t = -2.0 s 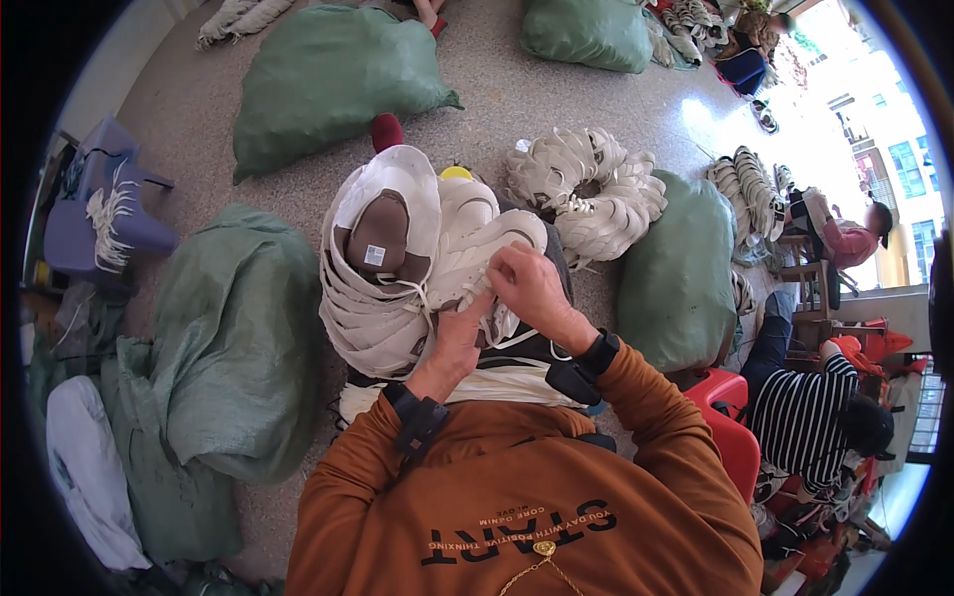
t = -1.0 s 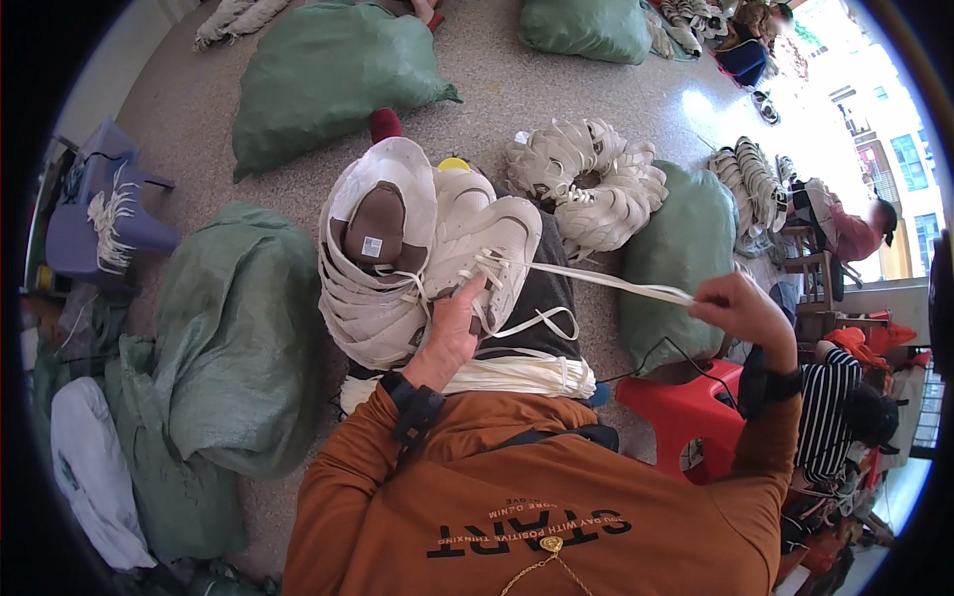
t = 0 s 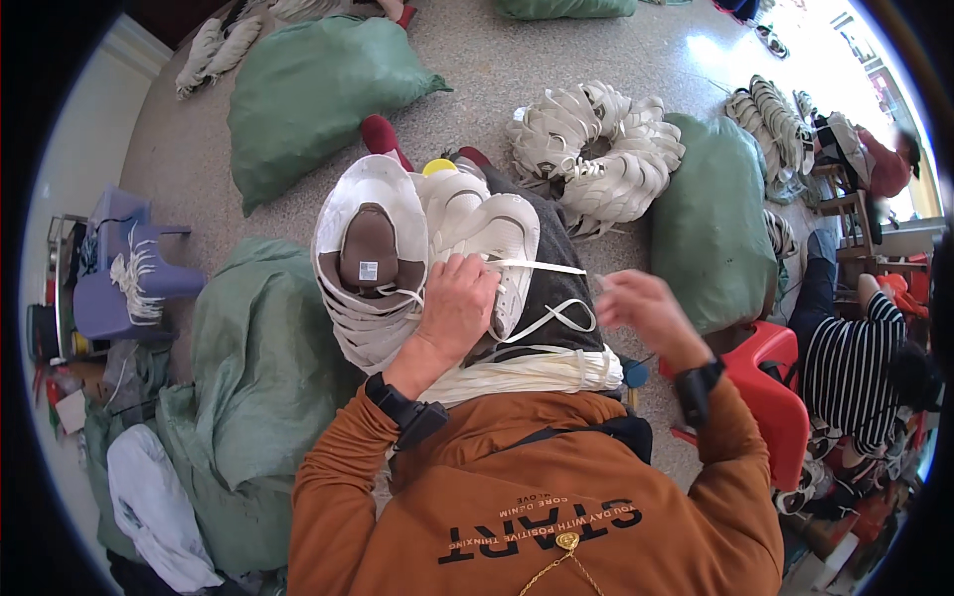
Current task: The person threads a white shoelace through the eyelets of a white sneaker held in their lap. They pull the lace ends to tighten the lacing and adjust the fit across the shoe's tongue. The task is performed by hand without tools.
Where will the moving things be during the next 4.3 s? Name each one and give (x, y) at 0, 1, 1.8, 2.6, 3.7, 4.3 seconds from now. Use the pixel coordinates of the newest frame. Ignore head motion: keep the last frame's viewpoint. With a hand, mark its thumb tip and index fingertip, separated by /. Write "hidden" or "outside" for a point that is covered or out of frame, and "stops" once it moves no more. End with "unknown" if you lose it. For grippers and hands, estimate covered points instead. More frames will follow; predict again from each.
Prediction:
white shoelace: (534, 271) (513, 268) (517, 279) (509, 272) (515, 278) (491, 277)
left hand: (490, 289)/(495, 279) (497, 281)/(503, 276) (469, 282)/(470, 278) (488, 282)/(490, 275) (500, 282)/(502, 278) (430, 270)/(433, 265)
right hand: (614, 287)/(602, 287) (521, 279)/(526, 273) (560, 297)/(553, 285) (523, 281)/(526, 276) (510, 310)/(521, 284) (508, 309)/(515, 272)

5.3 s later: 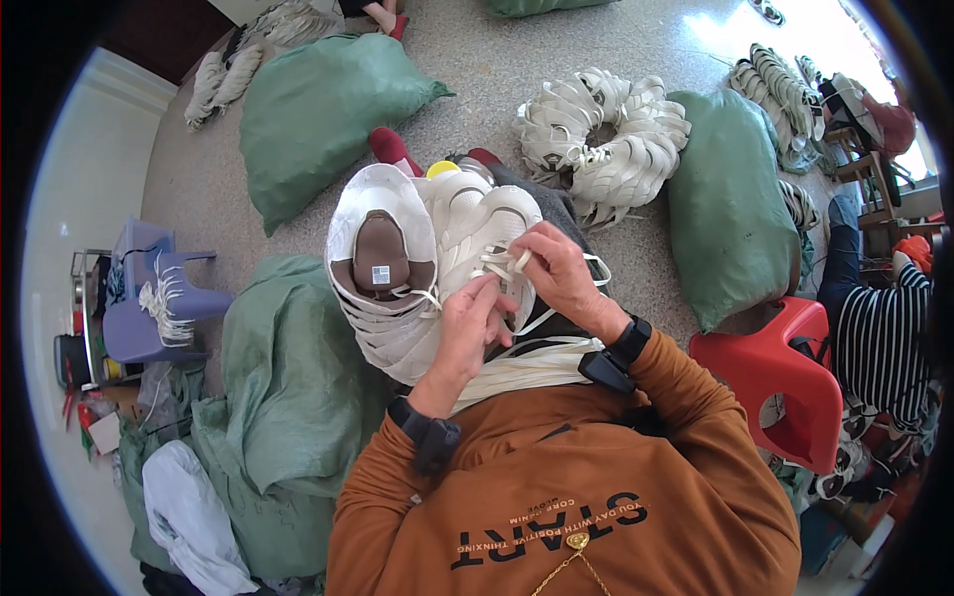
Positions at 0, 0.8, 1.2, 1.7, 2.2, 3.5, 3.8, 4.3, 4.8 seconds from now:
white shoelace: (505, 268) (501, 268) (502, 265) (499, 264) (496, 264) (466, 270) (482, 263) (475, 266) (466, 268)
left hand: (496, 281)/(507, 279) (499, 276)/(507, 276) (501, 280)/(507, 269) (492, 277)/(500, 280) (502, 291)/(505, 273) (447, 285)/(444, 271) (481, 283)/(481, 262) (457, 276)/(460, 264) (423, 283)/(439, 266)
right hand: (529, 253)/(516, 247) (521, 271)/(514, 262) (523, 252)/(509, 245) (521, 262)/(522, 258) (510, 261)/(508, 259) (510, 261)/(515, 252) (515, 274)/(518, 266) (513, 294)/(510, 248) (520, 292)/(516, 253)

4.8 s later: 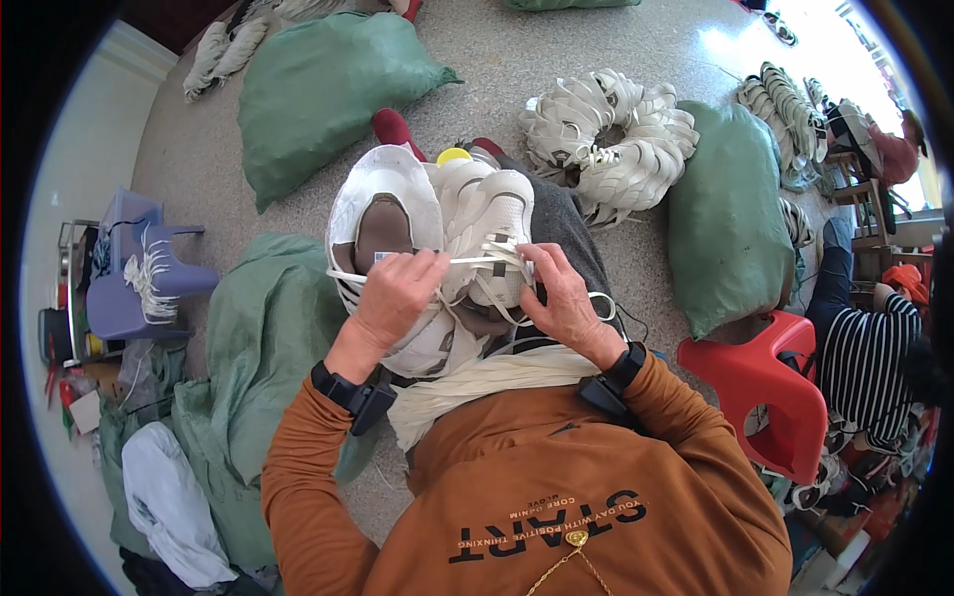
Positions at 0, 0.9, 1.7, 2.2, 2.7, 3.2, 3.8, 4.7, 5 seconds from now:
white shoelace: (474, 261) (478, 257) (419, 227) (505, 212) (474, 231) (477, 245) stops
left hand: (428, 273)/(447, 257) (488, 260)/(490, 248) (251, 238)/(263, 215) (291, 274)/(295, 266) (460, 245)/(461, 246) (472, 250)/(468, 248) (432, 309)/(436, 300) (454, 354)/(462, 348) (457, 358)/(463, 350)
right hand: (526, 289)/(525, 249) (521, 291)/(529, 263) (485, 240)/(482, 228) (593, 172)/(576, 182) (521, 198)/(506, 176) (511, 284)/(494, 268) outside outside outside

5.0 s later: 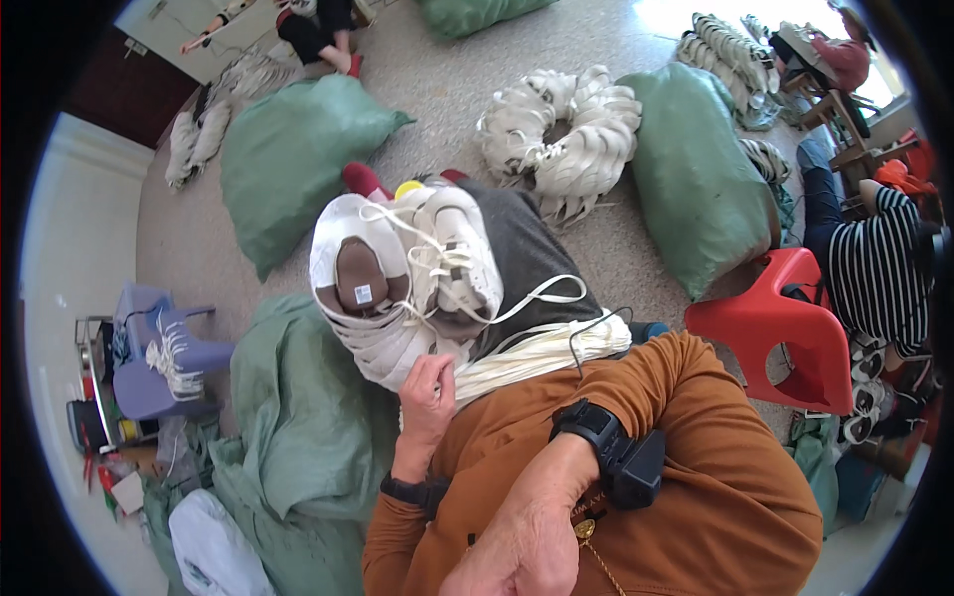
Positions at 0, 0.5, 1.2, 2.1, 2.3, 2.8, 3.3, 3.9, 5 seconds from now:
white sneaker upper: (455, 261) (455, 261) (456, 255) (464, 261) (467, 263) (474, 262) (480, 265) (485, 269) (479, 262)
white shoelace: (446, 259) (446, 259) (446, 259) (438, 257) (445, 260) (467, 273) (467, 275) (462, 269) (463, 264)
left hand: (448, 367)/(451, 358) (434, 338)/(438, 324) (442, 276)/(453, 269) (467, 288)/(470, 276) (468, 285)/(474, 275) (472, 281)/(477, 275) (472, 279)/(475, 273) (470, 284)/(473, 275) (451, 268)/(464, 262)
right hand: outside outside (482, 301)/(492, 286) (459, 267)/(448, 262) (448, 268)/(453, 265) (444, 264)/(446, 259) (452, 266)/(455, 261) (460, 273)/(456, 268) (468, 283)/(476, 278)

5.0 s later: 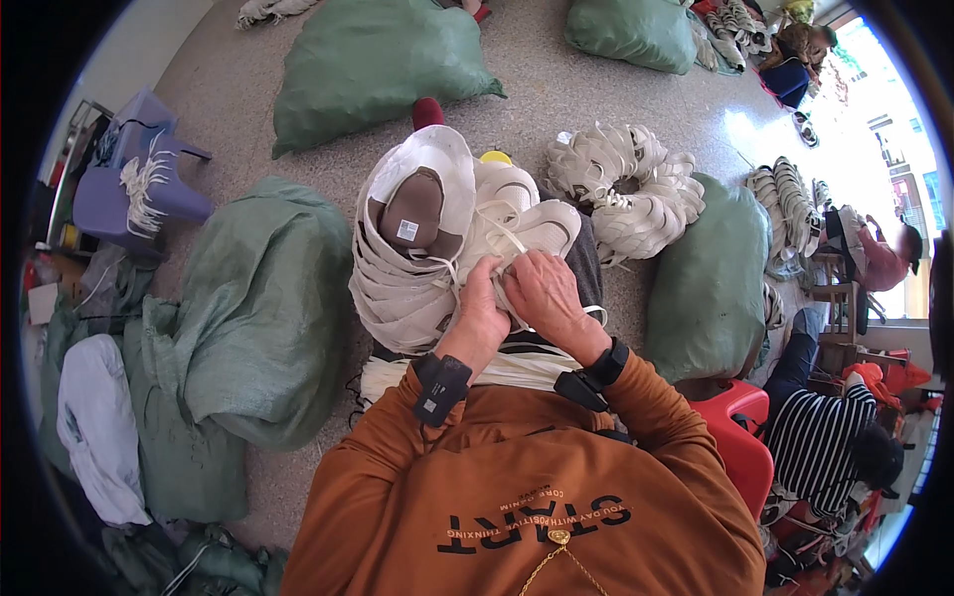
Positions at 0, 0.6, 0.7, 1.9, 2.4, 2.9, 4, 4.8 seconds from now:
white shoelace: (513, 255) (514, 255) (514, 256) (548, 294) (515, 276) (523, 280) (520, 269) (507, 263)
left hand: (497, 252)/(507, 252) (499, 256)/(510, 254) (500, 256)/(510, 255) (487, 258)/(507, 254) (489, 274)/(507, 262) (499, 282)/(510, 271) (509, 274)/(510, 268) (505, 273)/(518, 275)
right hand: (511, 275)/(520, 274) (511, 282)/(523, 278) (512, 282)/(524, 279) (645, 355)/(647, 354) (518, 271)/(521, 265) (540, 305)/(547, 311) (540, 274)/(532, 292) (528, 290)/(531, 296)

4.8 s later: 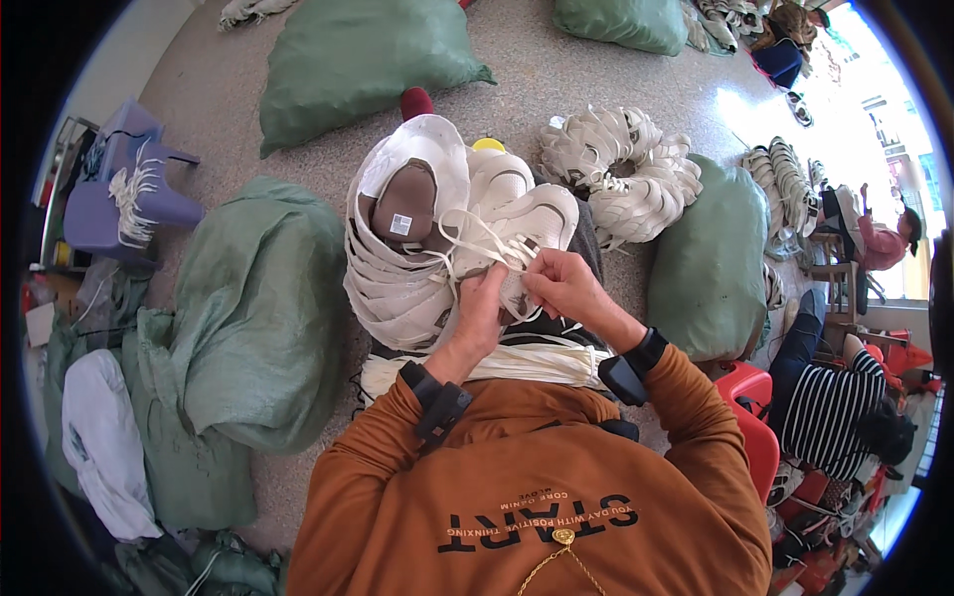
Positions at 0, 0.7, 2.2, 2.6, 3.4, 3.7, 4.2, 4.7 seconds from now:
white shoelace: (504, 253) (518, 268) (505, 249) (500, 246) (506, 250) (544, 290) (517, 264) (573, 275)
left hand: (503, 264)/(516, 265) (517, 279)/(523, 268) (508, 274)/(517, 268) (506, 266)/(516, 260) (505, 265)/(513, 261) (502, 279)/(510, 267) (497, 283)/(504, 271) (512, 302)/(510, 289)
right hand: (527, 280)/(531, 287) (586, 344)/(587, 342) (531, 274)/(539, 268) (521, 295)/(537, 285) (527, 284)/(537, 289) (667, 337)/(670, 342) (536, 283)/(538, 291) (687, 264)/(680, 308)

